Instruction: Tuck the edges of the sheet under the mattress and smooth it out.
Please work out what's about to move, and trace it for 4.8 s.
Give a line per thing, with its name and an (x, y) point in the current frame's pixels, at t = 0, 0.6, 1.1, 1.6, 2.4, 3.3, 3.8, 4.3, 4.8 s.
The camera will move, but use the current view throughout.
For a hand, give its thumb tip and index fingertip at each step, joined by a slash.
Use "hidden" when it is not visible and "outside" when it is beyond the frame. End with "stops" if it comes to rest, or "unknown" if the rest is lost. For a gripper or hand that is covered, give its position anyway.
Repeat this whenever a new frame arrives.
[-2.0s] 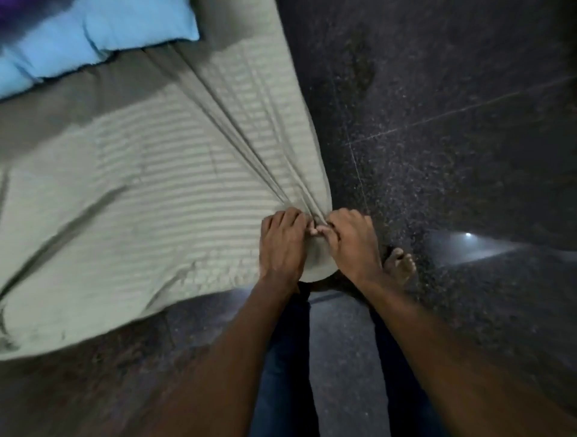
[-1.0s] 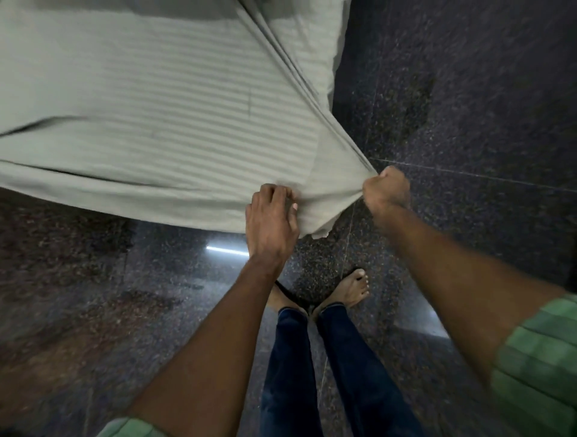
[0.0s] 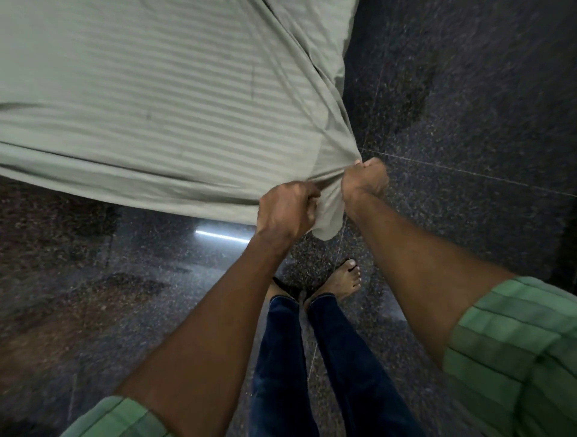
grey-green striped bed sheet: (185, 104) (193, 117) (207, 126) (238, 117) (252, 106) (254, 127) (252, 122) (258, 127) (255, 122)
left hand: (313, 197)/(316, 191) (272, 200)/(258, 198) (287, 206)/(286, 220) (307, 213)/(302, 220) (335, 211)/(308, 197) (311, 198)/(311, 197) (323, 187)/(322, 179) (334, 166)/(331, 179) (322, 183)/(326, 173)
right hand: (358, 162)/(357, 169) (313, 214)/(303, 232) (324, 207)/(315, 219) (315, 204)/(314, 222) (330, 178)/(328, 156) (337, 192)/(343, 200) (324, 192)/(323, 194) (332, 149)/(330, 146) (334, 158)/(338, 155)

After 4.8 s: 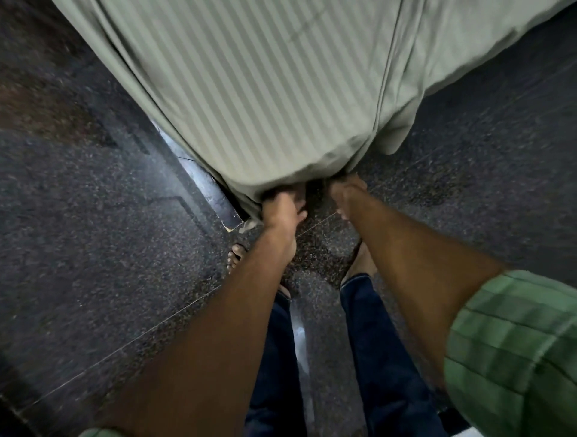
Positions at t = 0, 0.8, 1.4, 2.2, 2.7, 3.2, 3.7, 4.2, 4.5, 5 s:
grey-green striped bed sheet: (284, 77) (291, 99) (289, 108) (288, 93) (289, 69) (293, 23) outside outside outside outside
left hand: (289, 198)/(301, 192) (269, 190)/(271, 180) (267, 225)/(268, 218) (272, 187)/(282, 174) (289, 200)/(293, 190) (398, 150)/(412, 160) (512, 89)/(500, 100) outside outside outside
right hand: (326, 183)/(333, 185) (335, 149)/(302, 139) (272, 218)/(270, 220) (312, 162)/(290, 149) (314, 196)/(304, 191) (436, 77)/(411, 94) (486, 110)/(490, 111) outside outside outside

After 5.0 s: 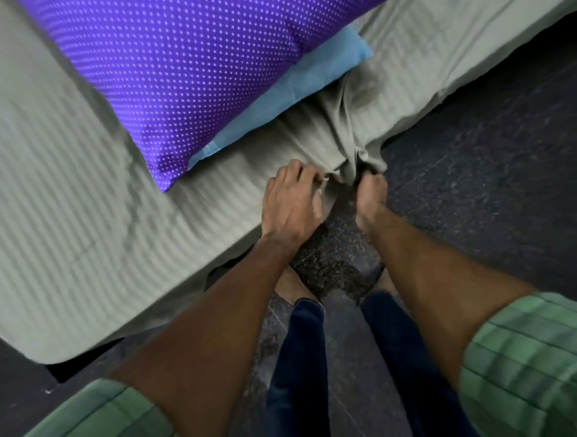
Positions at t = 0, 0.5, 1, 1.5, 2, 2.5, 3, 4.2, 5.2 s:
grey-green striped bed sheet: (189, 216) (263, 181) (307, 148) (363, 93) (416, 49) outside outside outside outside
left hand: (314, 194)/(313, 175) (372, 171)/(367, 149) (394, 146)/(389, 130) (423, 125)/(416, 108) (464, 101)/(460, 78) (496, 78)/(491, 58) (534, 27)/(531, 12) outside outside
right hand: (359, 172)/(352, 176) (398, 189)/(396, 199) (432, 137)/(407, 148) (471, 156)/(466, 167) (481, 97)/(454, 112) (543, 27)/(490, 60) (530, 69)/(517, 89) outside outside

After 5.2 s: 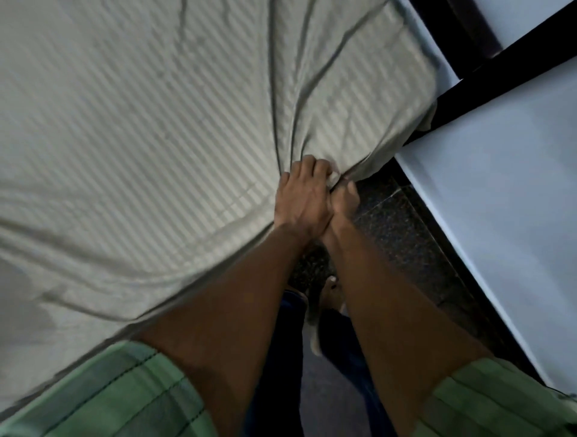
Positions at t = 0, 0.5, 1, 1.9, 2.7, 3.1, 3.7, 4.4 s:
grey-green striped bed sheet: (180, 144) (201, 144) (228, 124) (257, 110) (251, 117) (257, 129) (257, 124) (270, 127)
left hand: (335, 183)/(325, 178) (335, 181)/(332, 167) (379, 148)/(376, 132) (411, 139)/(410, 119) (329, 185)/(335, 172) (315, 187)/(334, 173) (365, 186)/(372, 185) (371, 183)/(377, 182)
right hand: (336, 176)/(327, 178) (411, 176)/(398, 186) (410, 132)/(398, 136) (422, 118)/(403, 127) (390, 141)/(374, 140) (405, 131)/(383, 125) (416, 136)/(431, 136) (406, 143)/(414, 135)

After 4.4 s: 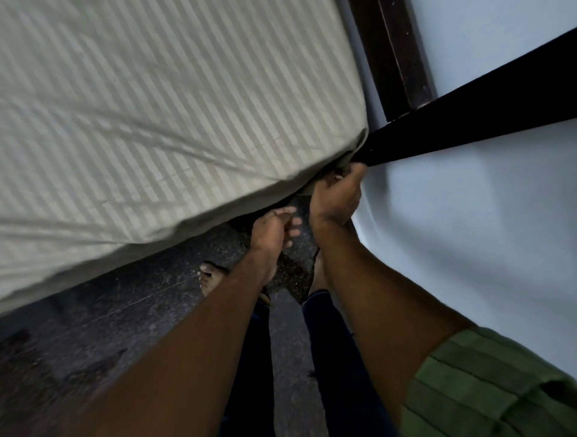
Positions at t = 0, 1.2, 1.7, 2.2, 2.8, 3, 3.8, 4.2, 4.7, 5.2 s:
grey-green striped bed sheet: (171, 117) (185, 142) (189, 154) (188, 147) (148, 157) (148, 166) (133, 173) (129, 171) (94, 188) (72, 213)
left hand: (285, 212)/(295, 211) (245, 217)/(269, 194) (234, 218)/(259, 201) (230, 194)/(253, 172) (209, 238)/(226, 224) (177, 250)/(186, 238) (130, 249)/(144, 225) (123, 253)/(148, 230) (71, 298)/(100, 278) (62, 287)/(63, 285)
right hand: (331, 176)/(343, 169) (323, 182)/(305, 178) unknown

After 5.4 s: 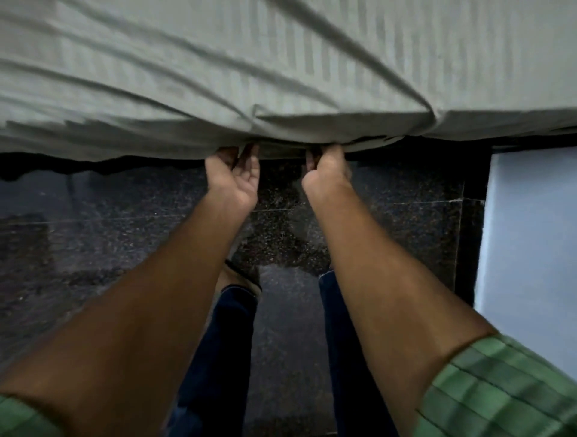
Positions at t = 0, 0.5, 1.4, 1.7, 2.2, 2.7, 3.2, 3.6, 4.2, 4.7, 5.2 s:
grey-green striped bed sheet: (284, 72) (270, 65) (269, 73) (254, 49) (169, 51) (159, 63) (162, 62) (155, 70) (45, 65) (52, 69) (8, 72)
left hand: (225, 146)/(238, 144) (252, 155)/(265, 149) (233, 151)/(253, 135) (216, 162)/(233, 147) (135, 154)/(145, 149) (148, 162)/(157, 164) (116, 141)/(154, 125) (106, 157)/(148, 144) (34, 148)/(40, 150) (50, 143)/(56, 143) (12, 154)/(24, 143)
right hand: (322, 144)/(322, 141) (299, 138)/(298, 150) (345, 127)/(311, 110) (308, 156)/(285, 155) (194, 136)/(179, 133) (190, 151)/(186, 147) (249, 144)/(231, 129) (251, 145)/(227, 132) (93, 139)/(93, 136) (98, 146)/(119, 144) (105, 134)/(98, 124)

